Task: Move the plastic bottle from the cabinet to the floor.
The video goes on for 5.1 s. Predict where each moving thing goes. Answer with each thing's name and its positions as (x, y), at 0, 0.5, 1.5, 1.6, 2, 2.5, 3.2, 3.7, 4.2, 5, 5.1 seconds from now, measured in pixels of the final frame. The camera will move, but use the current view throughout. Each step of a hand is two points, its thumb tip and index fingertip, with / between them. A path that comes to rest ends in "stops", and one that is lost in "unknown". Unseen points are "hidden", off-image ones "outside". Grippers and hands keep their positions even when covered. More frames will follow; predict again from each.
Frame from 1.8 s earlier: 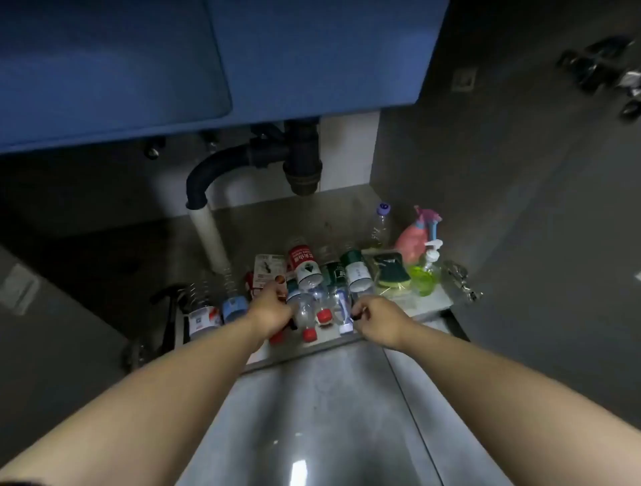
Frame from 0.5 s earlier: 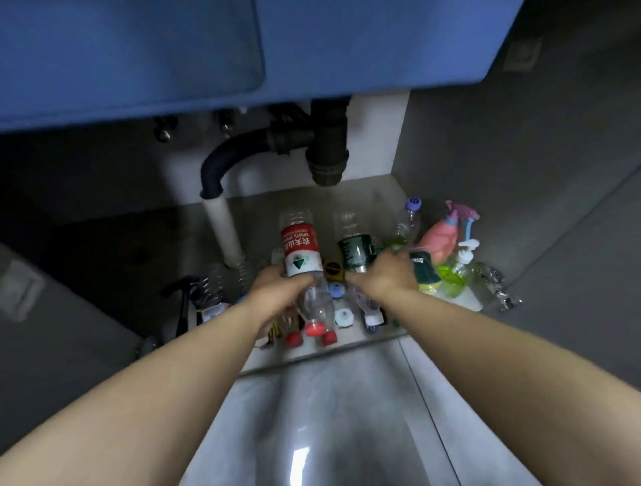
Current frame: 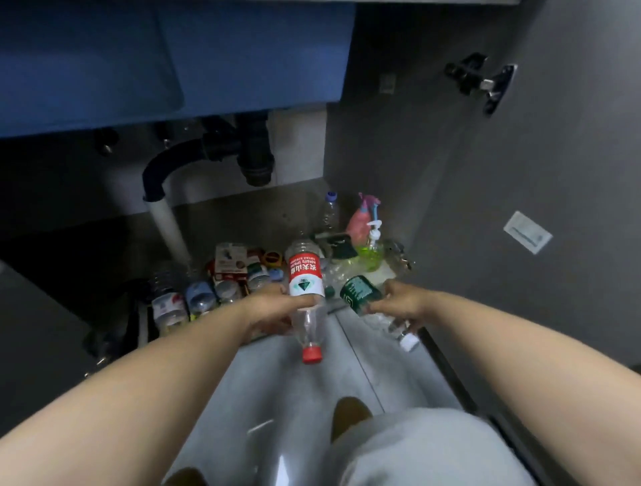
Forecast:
red-label bottle with red cap: (306, 291) (338, 344) (342, 340) (342, 340) (357, 339) (393, 315) stops
dark-green-label bottle with white cap: (363, 296) (376, 329) (403, 306) stops
green-and-white-label bottle with green cap: (313, 258) (313, 258) (313, 258) (313, 258) (313, 258) (313, 258) (313, 258) (307, 249) (303, 249) (242, 282) (243, 282)
left hand: (321, 301)/(311, 299) (349, 353)/(340, 352) (354, 345)/(344, 345) (353, 345)/(343, 343) (349, 341)/(351, 340) (328, 351)/(331, 347) (291, 307)/(297, 308) (253, 291)/(254, 278) (256, 287)/(257, 276) (174, 292)/(156, 293) (170, 286)/(150, 287)
right hand: (362, 312)/(378, 298) (386, 353)/(388, 331) (384, 340)/(388, 325) (376, 332)/(376, 328) (359, 348)/(368, 331) (395, 349)/(394, 323) (341, 329)/(332, 322) (303, 271)/(308, 248) (293, 261)/(311, 246) (239, 294)/(242, 275) (241, 294)/(244, 276)

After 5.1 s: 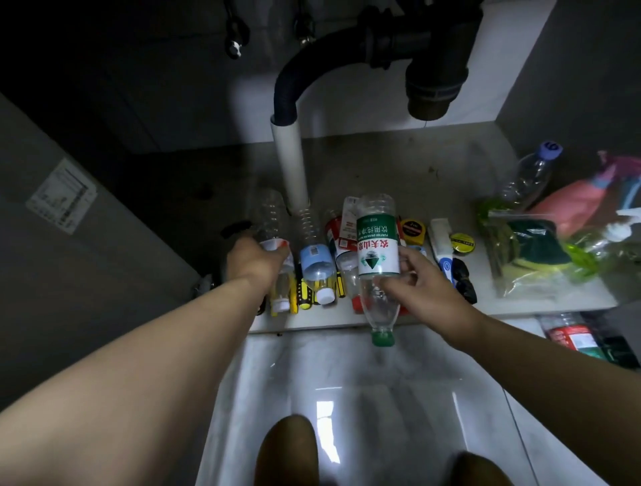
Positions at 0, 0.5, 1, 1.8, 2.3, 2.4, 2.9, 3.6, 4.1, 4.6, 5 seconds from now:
green-and-white-label bottle with green cap: (379, 262) (559, 350) (558, 359) (568, 359) (589, 394) stops
white-and-orange-label bottle with white cap: (276, 253) (497, 341) (493, 408) (495, 403) (492, 395) (495, 395) (518, 368) (519, 362) (537, 389) stops
blue-label bottle with white cap: (316, 259) (316, 259) (316, 259) (316, 259) (316, 259) (316, 259) (316, 259) (316, 259) (316, 259) (318, 250) (348, 249)
red-label bottle with red cap: (393, 255) (393, 255) (393, 255) (393, 255) (393, 255) (393, 255) (393, 255) (393, 255) (393, 255) (392, 252) (459, 257)
left hand: (286, 245)/(263, 239) (506, 355)/(483, 268) (506, 409)/(467, 351) (509, 403)/(467, 356) (510, 396)/(468, 347) (498, 397)/(462, 345) (443, 404)/(450, 391) (425, 385)/(432, 376) (383, 285)/(388, 277) (336, 255)/(309, 251) (368, 258)/(332, 245)
right hand: (378, 282)/(383, 255) (535, 383)/(562, 339) (554, 403)/(564, 368) (546, 428)/(547, 364) (506, 390)/(496, 377) (493, 393)/(494, 371) (521, 408)/(510, 361) (524, 408)/(506, 356) (431, 311)/(429, 302) (381, 261)/(412, 243) (441, 266)/(482, 242)

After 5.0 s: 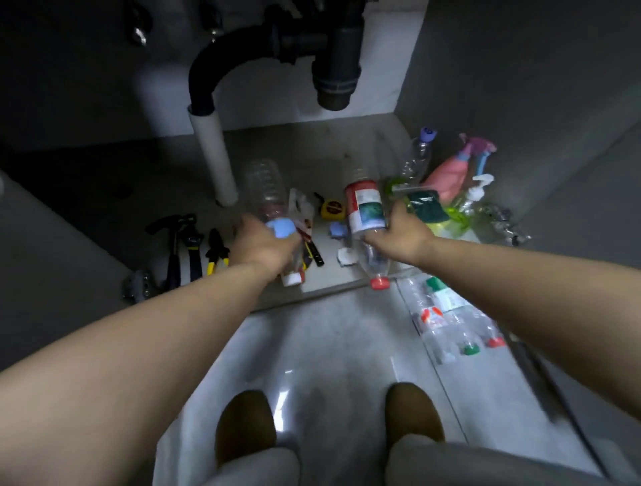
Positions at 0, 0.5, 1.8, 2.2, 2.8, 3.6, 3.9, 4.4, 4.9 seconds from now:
blue-label bottle with white cap: (277, 226) (374, 327) (384, 332) (385, 333) (385, 333) (376, 339) stops
red-label bottle with red cap: (368, 222) (421, 322) (402, 312) (401, 313) (402, 313) (404, 321) stops
red-label bottle with red cap: (279, 238) (279, 238) (279, 238) (279, 238) (279, 238) (278, 230) (264, 223) (339, 241) (370, 267)
left hand: (296, 232)/(263, 225) (385, 344)/(374, 324) (391, 341)/(371, 302) (390, 347)/(378, 311) (390, 349)/(383, 312) (299, 239)/(260, 222) (281, 230)/(260, 227) (338, 258)/(326, 242) (298, 229)/(294, 215)
right hand: (355, 231)/(385, 209) (416, 333)/(438, 305) (416, 351)/(410, 314) (411, 348)/(417, 309) (412, 344)/(417, 309) (331, 267)/(325, 262) (326, 256)/(317, 251) (332, 250)/(342, 234) (368, 275)/(368, 265)

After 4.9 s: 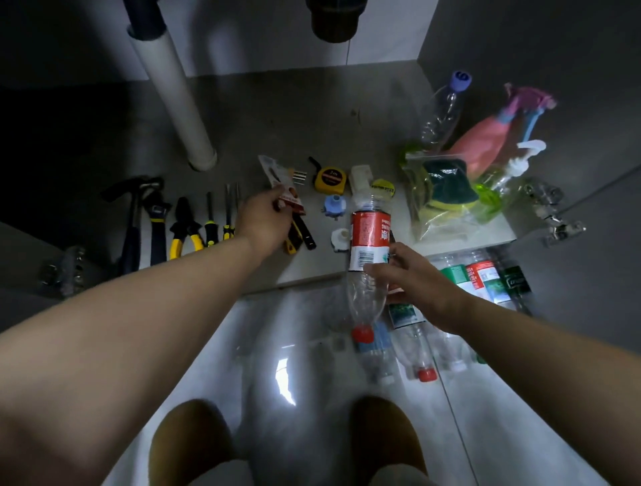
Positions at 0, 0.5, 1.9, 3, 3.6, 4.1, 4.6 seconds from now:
red-label bottle with red cap: (369, 259) (466, 326) (516, 338) (504, 307) (503, 295) (506, 296) (511, 301)
white and red card package: (281, 184) (387, 248) (419, 309) (450, 285) stops
left hand: (284, 202)/(281, 184) (369, 250)/(366, 219) (388, 324)/(387, 316) (386, 339)/(385, 306) (385, 336)/(379, 303) (380, 333)/(377, 299) (377, 332)/(373, 298)
right hand: (366, 268)/(369, 254) (462, 335)/(470, 322) (425, 310)/(428, 302) (485, 331)/(516, 313) (489, 310)/(507, 283) (484, 314)/(505, 282) (484, 322)/(503, 283)

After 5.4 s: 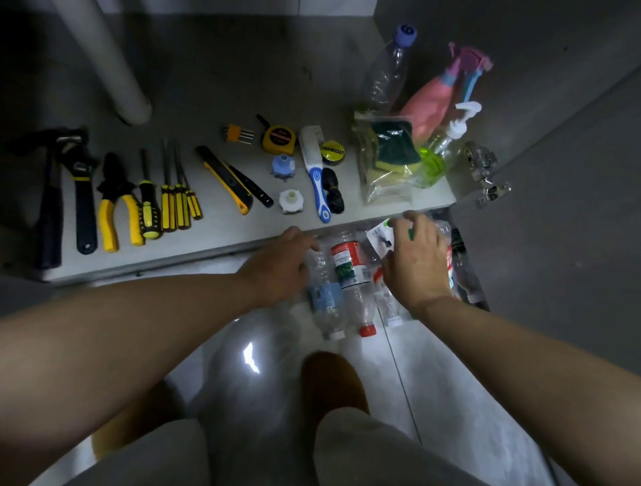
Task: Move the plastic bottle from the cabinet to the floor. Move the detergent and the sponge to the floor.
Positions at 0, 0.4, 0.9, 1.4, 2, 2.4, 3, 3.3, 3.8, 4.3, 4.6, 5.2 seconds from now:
red-label bottle with red cap: (447, 263) (447, 263) (447, 263) (447, 263) (482, 302) (459, 288) (443, 263) (442, 260) (434, 259) stops
green and yellow sponges in a clear bag: (393, 154) (393, 154) (380, 156) (421, 240) (468, 376) (466, 384) (464, 354) (459, 345) (461, 343) stops
left hand: (303, 266)/(318, 250) (302, 225)/(311, 222) (312, 230)/(323, 226) (458, 230)/(408, 206) (444, 312)/(477, 286) (413, 281)/(458, 266) (410, 272)/(445, 246) (409, 273)/(447, 239) (384, 275)/(399, 260) (348, 303)/(330, 283) (348, 302)/(329, 270) (367, 212)/(376, 209)
right hand: (391, 255)/(396, 229) (384, 158)/(431, 137) (374, 157)/(383, 169) (424, 257)/(402, 245) (469, 386)/(448, 371) (467, 396)/(448, 374) (464, 355)/(451, 351) (469, 342)/(452, 337) (470, 335)/(459, 346) (467, 337)/(453, 336) (473, 337)/(452, 351) (442, 241)/(442, 243)

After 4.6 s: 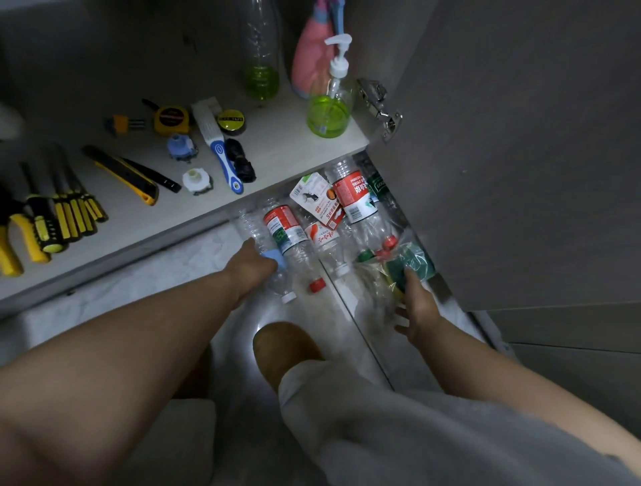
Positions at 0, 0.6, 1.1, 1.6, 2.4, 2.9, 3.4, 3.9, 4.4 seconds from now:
pump bottle of green detergent: (330, 108) (330, 108) (324, 103) (253, 129) (236, 172) (314, 185) (332, 241) (350, 269) (351, 295)
pink spray bottle: (314, 56) (314, 56) (314, 56) (314, 56) (318, 57) (424, 302) (434, 317) (425, 315) (425, 315)
left hand: (280, 265)/(259, 240) (248, 169)/(261, 165) (258, 164)/(270, 153) (275, 142)/(244, 83) (252, 142)/(229, 129) (384, 171)/(332, 114) (418, 238)/(354, 164) (429, 306)/(404, 209) (343, 266)/(350, 231)
right hand: (406, 267)/(396, 285) (339, 181)/(342, 183) (337, 61)/(327, 52) (252, 53)/(249, 62) outside/(351, 4) (486, 279)/(471, 272) (477, 320)/(474, 318) (501, 198)/(492, 165) (389, 256)/(396, 255)

